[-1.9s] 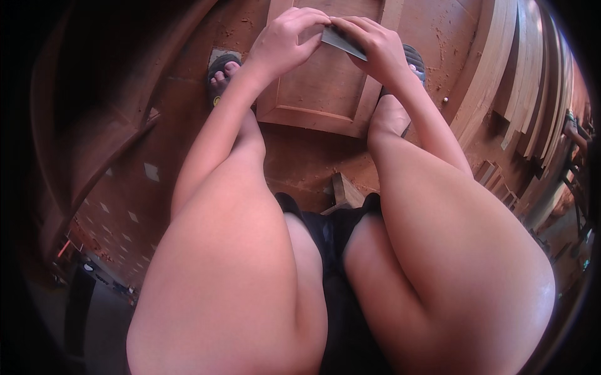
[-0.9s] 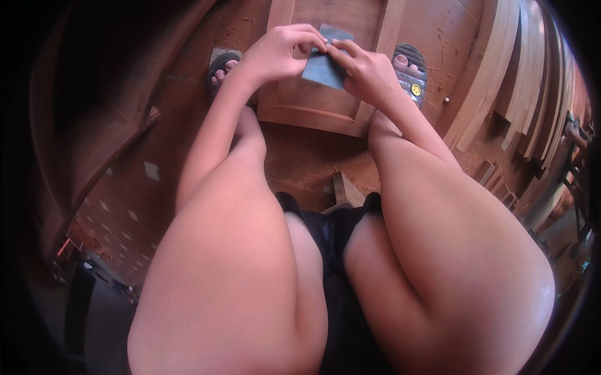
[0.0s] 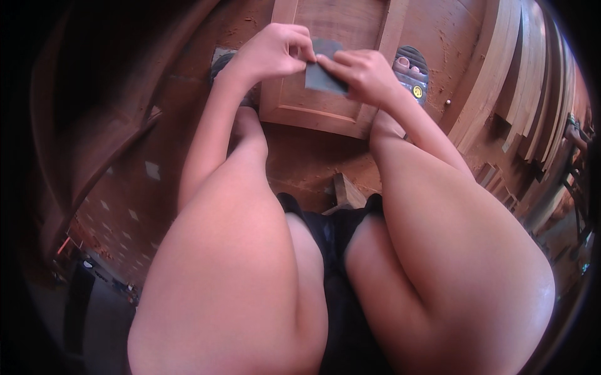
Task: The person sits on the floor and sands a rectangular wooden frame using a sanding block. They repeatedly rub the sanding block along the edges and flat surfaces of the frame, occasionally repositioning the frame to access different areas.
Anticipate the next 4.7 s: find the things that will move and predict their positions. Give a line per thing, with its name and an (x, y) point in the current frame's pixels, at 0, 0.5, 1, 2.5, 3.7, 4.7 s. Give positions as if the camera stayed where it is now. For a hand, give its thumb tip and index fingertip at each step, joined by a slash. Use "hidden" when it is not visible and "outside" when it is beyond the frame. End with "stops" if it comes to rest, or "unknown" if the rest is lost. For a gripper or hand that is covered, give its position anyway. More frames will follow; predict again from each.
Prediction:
folded grey sandpaper sheet: (326, 67) (355, 56) (331, 83) (328, 75) (317, 87) (337, 44)
left hand: (302, 62)/(311, 60) (322, 68)/(320, 51) (309, 50)/(317, 17) (309, 34)/(325, 22) (311, 22)/(311, 13) (316, 18)/(332, 43)
right hand: (341, 81)/(320, 59) (342, 60)/(340, 47) (336, 95)/(317, 80) (323, 84)/(313, 67) (323, 98)/(310, 84) (337, 31)/(325, 30)

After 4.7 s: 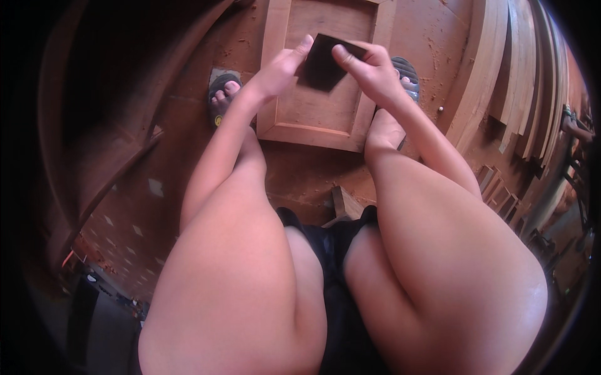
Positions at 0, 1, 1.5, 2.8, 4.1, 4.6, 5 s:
folded grey sandpaper sheet: (330, 62) (344, 53) (336, 100) (343, 60) (319, 120) (342, 48) (330, 95)
left hand: (309, 37)/(326, 60) (325, 45)/(328, 37) (327, 69)/(321, 70) (321, 60)/(335, 49) (312, 45)/(320, 37) (317, 49)/(322, 37) (319, 56)/(324, 50)
right hand: (329, 50)/(318, 49) (340, 57)/(333, 39) (333, 90)/(327, 72) (355, 64)/(342, 46) (334, 112)/(320, 94) (357, 54)/(355, 42) (349, 94)/(332, 80)

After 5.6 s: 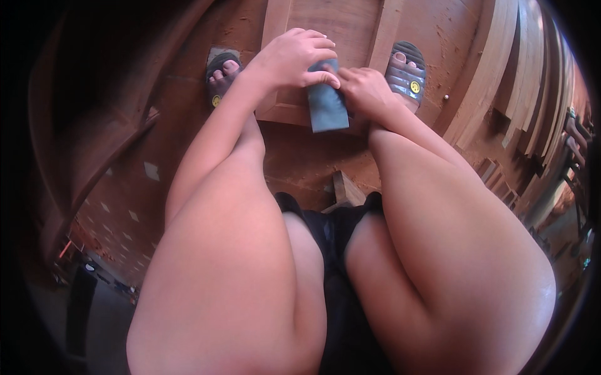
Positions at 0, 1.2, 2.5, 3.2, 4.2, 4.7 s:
folded grey sandpaper sheet: (327, 97) (333, 45) (337, 60) (360, 6) (338, 37) (313, 82)
left hand: (333, 79)/(332, 54) (323, 51)/(338, 40) (313, 61)/(337, 46) (314, 15)/outside (336, 42)/(349, 32) (291, 92)/(312, 71)
right hand: (343, 87)/(328, 65) (345, 50)/(338, 41) (349, 54)/(338, 35) (360, 4)/outside (344, 42)/(347, 39) (330, 82)/(317, 60)

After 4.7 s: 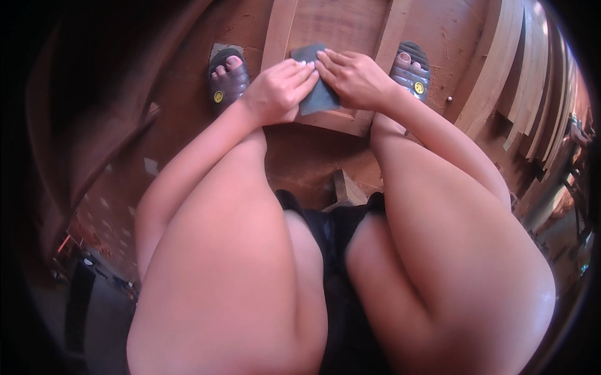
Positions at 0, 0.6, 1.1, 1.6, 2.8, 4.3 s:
folded grey sandpaper sheet: (315, 81) (320, 3) (314, 43) (304, 103) (353, 43) (340, 69)
left hand: (293, 90)/(314, 69) (294, 5)/outside (293, 59)/(315, 38) (304, 105)/(310, 92) (354, 48)/(349, 34) (334, 50)/(335, 43)
right hand: (332, 80)/(318, 58) outside (334, 49)/(323, 28) (317, 101)/(326, 98) (354, 27)/(356, 17) (342, 57)/(350, 55)

